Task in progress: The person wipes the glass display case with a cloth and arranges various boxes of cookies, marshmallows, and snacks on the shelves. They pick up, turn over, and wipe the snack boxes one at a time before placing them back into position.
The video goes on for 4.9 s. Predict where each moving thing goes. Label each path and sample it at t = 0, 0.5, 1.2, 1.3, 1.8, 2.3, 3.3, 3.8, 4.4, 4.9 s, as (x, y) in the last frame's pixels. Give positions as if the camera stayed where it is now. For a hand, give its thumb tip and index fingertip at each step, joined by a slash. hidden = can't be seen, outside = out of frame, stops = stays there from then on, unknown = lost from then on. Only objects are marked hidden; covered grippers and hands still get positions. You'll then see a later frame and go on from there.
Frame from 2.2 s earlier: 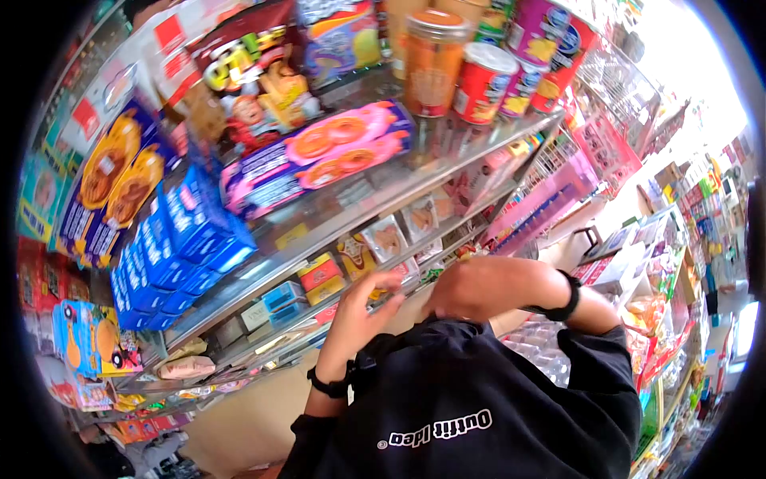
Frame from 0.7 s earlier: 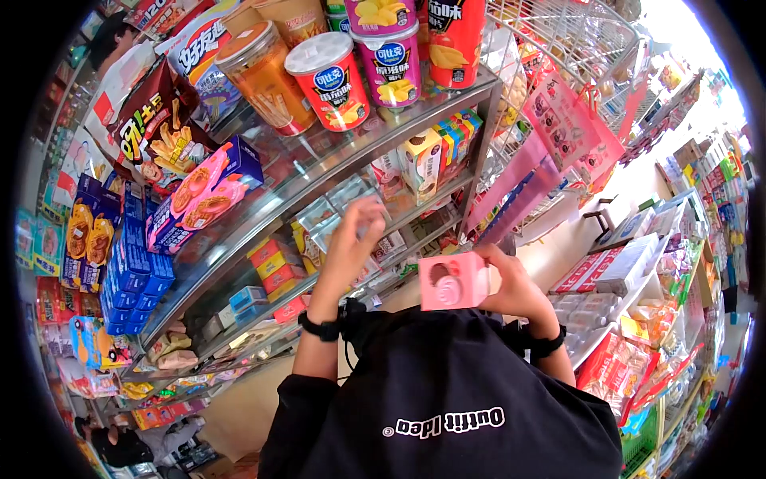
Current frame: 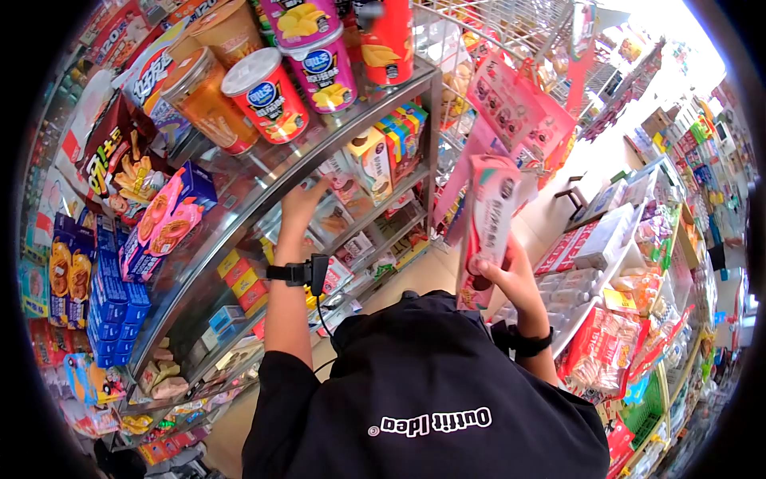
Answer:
pink sandwich cookie box: (487, 230) (479, 230) (385, 235) (373, 238) (242, 285) (54, 309) (69, 310) stops
pink sandwich cookie box: (341, 177) (317, 212) (330, 268) (310, 274) (201, 321) (72, 329) (91, 314) stops
yellow sandwich cookie box: (371, 163) (371, 163) (371, 163) (371, 163) (371, 163) (371, 163) (371, 163) (371, 163) (362, 212) (431, 262)
left hand: (335, 175)/(321, 163) (303, 208)/(292, 199) (321, 292)/(302, 254) (304, 302)/(281, 258) (210, 369)/(172, 327) (143, 393)/(118, 371) (251, 365)/(251, 357) (358, 198)/(340, 169) (364, 217)/(345, 184) (353, 211)/(354, 191)
right hand: (479, 269)/(488, 228) (483, 237)/(471, 219) (360, 310)/(360, 237) (350, 317)/(343, 240) (254, 351)/(227, 279) unknown

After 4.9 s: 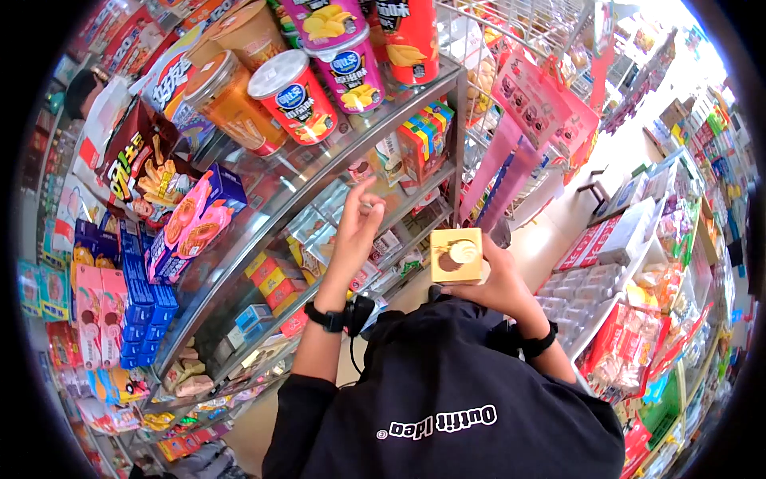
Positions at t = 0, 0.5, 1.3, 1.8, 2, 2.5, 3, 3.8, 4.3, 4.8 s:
yellow sandwich cookie box: (458, 257) (491, 260) (487, 232) (437, 227) (397, 234) (137, 182) (107, 205) (154, 208) stops
yellow sandwich cookie box: (390, 156) (384, 156) (381, 241) (365, 265) (345, 269) (164, 222) (135, 227) (177, 217) stops
left hand: (379, 211)/(378, 190) (388, 161)/(369, 139) (376, 239)/(324, 195) (359, 272)/(294, 222) (319, 298)/(255, 252) (201, 334)/(175, 324) (187, 268)/(159, 250) (191, 278)/(166, 259) (345, 244)/(333, 222) (321, 162)/(308, 154)
right hand: (446, 287)/(453, 242) (470, 289)/(482, 251) (468, 270)/(477, 228) (398, 296)/(405, 226) (366, 309)/(368, 241) (173, 295)/(131, 190) (119, 232)/(87, 202) (64, 271)/(59, 223) (387, 325)/(377, 321) (469, 299)/(460, 297)

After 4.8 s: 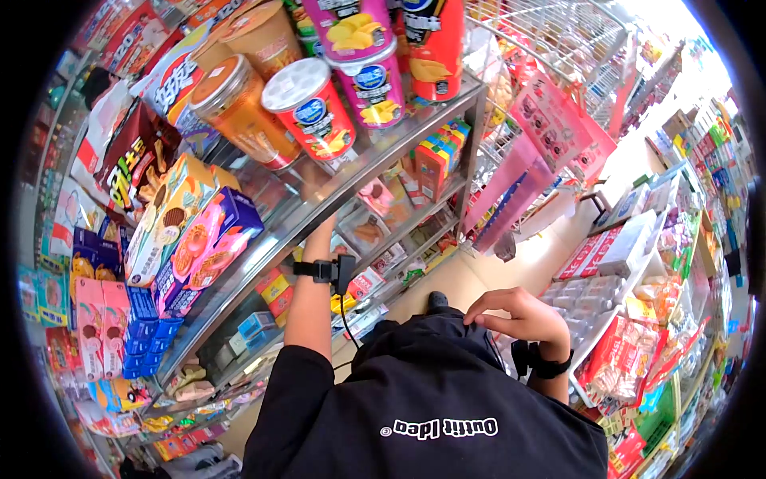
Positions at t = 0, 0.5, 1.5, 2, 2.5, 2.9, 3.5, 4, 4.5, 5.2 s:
pink sandwich cookie box: (373, 195) (356, 290) (73, 316) (75, 340) (69, 328) stops
yellow sandwich cookie box: hidden hidden hidden hidden hidden hidden (350, 209) (317, 327) (111, 211) (132, 213)
left hand: (332, 172)/(319, 163) (342, 307)/(319, 264) (193, 408)/(176, 390) (191, 398)/(175, 379) (275, 367)/(268, 343) (370, 196)/(359, 185) (319, 210)/(325, 206) (328, 371)/(297, 318) (249, 390)/(235, 362) (266, 394)/(257, 368)
right hand: (481, 321)/(471, 319) (373, 328)/(361, 285) (65, 344)/(54, 321) (63, 368)/(53, 343) unknown

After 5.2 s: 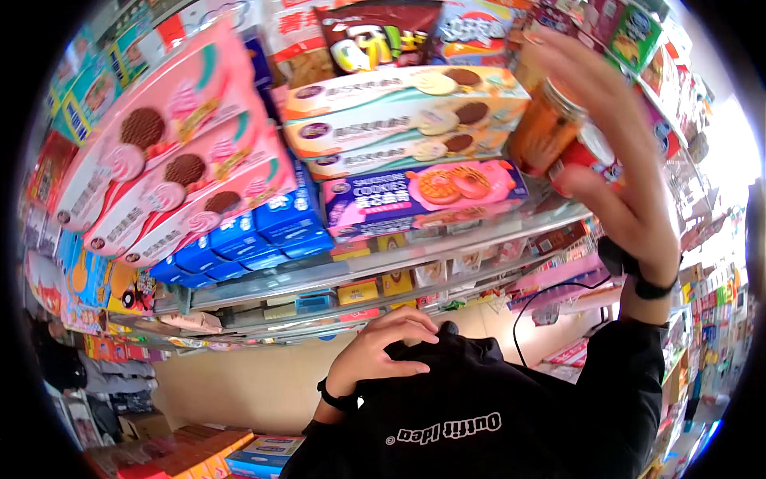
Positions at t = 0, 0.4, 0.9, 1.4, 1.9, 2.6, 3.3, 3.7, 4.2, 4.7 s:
brown rainbow-striped cone snack box: (558, 238) (558, 238) (556, 219) (574, 304) (595, 343) (611, 289) (533, 109) (528, 106) (532, 109) (540, 106)
brown rainbow-striped cone snack box: hidden hidden hidden (597, 225) (573, 220) (471, 370) (411, 138) (434, 131) (448, 130) (454, 128)
left hand: (429, 370)/(436, 339) (506, 302)/(508, 289) (577, 242)/(569, 215) (590, 268)/(588, 259) (572, 232)/(562, 213) (434, 400)/(392, 341) (353, 137)/(293, 73) (370, 103)/(359, 69) (385, 105)/(352, 60) (344, 240)/(302, 181)
right hand: (565, 175)/(548, 59) (673, 306)/(642, 320) (657, 328)/(636, 339) (600, 320)/(605, 291) (600, 357)/(607, 332) (635, 283)/(617, 253) (556, 155)/(552, 116) (547, 133)/(539, 89) (554, 136)/(543, 91) (577, 163)/(598, 113)

